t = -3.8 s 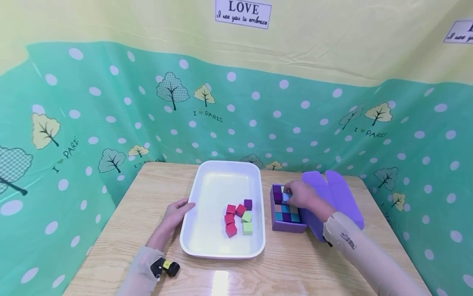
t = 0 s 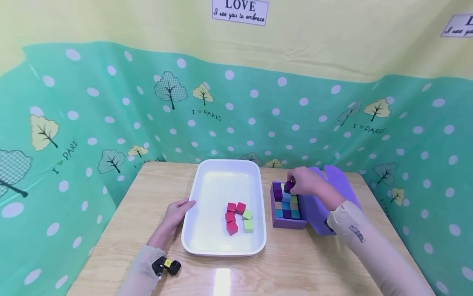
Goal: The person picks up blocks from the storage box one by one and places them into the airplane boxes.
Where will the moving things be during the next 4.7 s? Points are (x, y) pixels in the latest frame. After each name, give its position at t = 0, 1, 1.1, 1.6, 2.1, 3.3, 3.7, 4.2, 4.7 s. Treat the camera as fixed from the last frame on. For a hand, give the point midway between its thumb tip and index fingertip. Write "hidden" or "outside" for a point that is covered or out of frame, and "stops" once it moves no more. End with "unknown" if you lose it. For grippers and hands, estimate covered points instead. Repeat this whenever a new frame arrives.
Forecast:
purple block: (289, 187) (294, 193) stops
right hand: (289, 189) (295, 194) (295, 194) (294, 197) (293, 197) (238, 198) (238, 207) (239, 208) (243, 195)

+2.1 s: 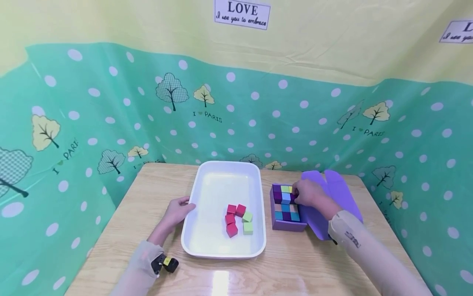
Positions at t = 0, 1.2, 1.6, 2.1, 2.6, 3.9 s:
red block: (240, 210) (240, 210) (241, 212) (242, 212) hidden (279, 200)
right hand: (293, 199) (238, 200) (238, 208) (239, 209) (243, 196) (281, 204)

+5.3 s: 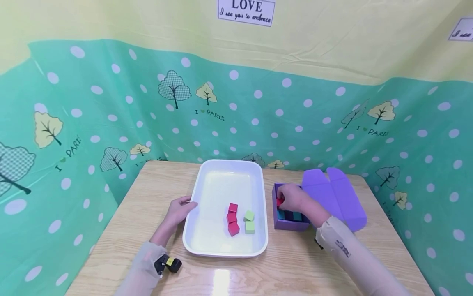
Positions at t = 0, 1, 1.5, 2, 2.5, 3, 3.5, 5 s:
red block: (233, 208) (231, 211) (232, 207) (247, 198) (272, 187) (289, 193) (292, 199) (289, 204)
right hand: (277, 205) (230, 212) (232, 211) (243, 206) (269, 192) (288, 196) (291, 202) (287, 207)

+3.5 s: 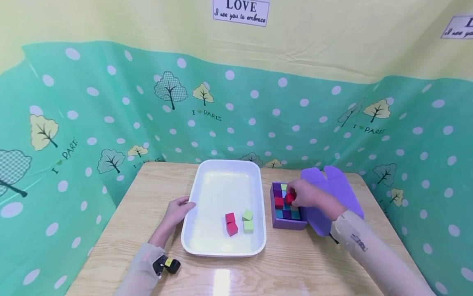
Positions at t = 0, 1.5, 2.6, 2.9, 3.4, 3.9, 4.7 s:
red block: (230, 218) (230, 218) (230, 218) (230, 221) (235, 208) (241, 194) (290, 189)
right hand: (289, 201) (285, 206) (226, 214) (222, 218) (223, 216) (240, 201) (288, 194)

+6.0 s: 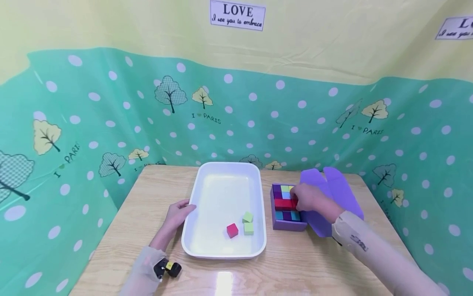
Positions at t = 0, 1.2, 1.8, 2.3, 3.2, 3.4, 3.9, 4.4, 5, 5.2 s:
red block: (232, 230) (232, 230) (232, 230) (230, 232) (228, 224) (233, 218) (262, 205) (280, 208) stops
right hand: (294, 205) (288, 205) (239, 210) (225, 228) (229, 228) (232, 223) (260, 209) (279, 211) stops

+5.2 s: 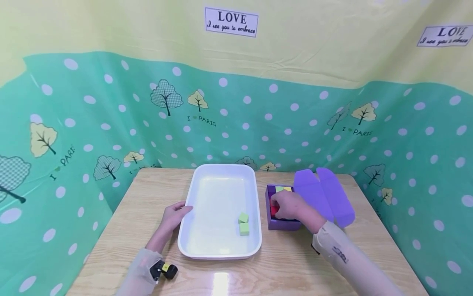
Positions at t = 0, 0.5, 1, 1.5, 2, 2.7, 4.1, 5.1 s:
light green block: (243, 217) (243, 217) (243, 217) (243, 217) (242, 218) (261, 198) (282, 208) (280, 210)
right hand: (274, 215) (272, 215) (254, 208) (236, 213) (236, 214) (261, 202) (282, 211) (275, 212)

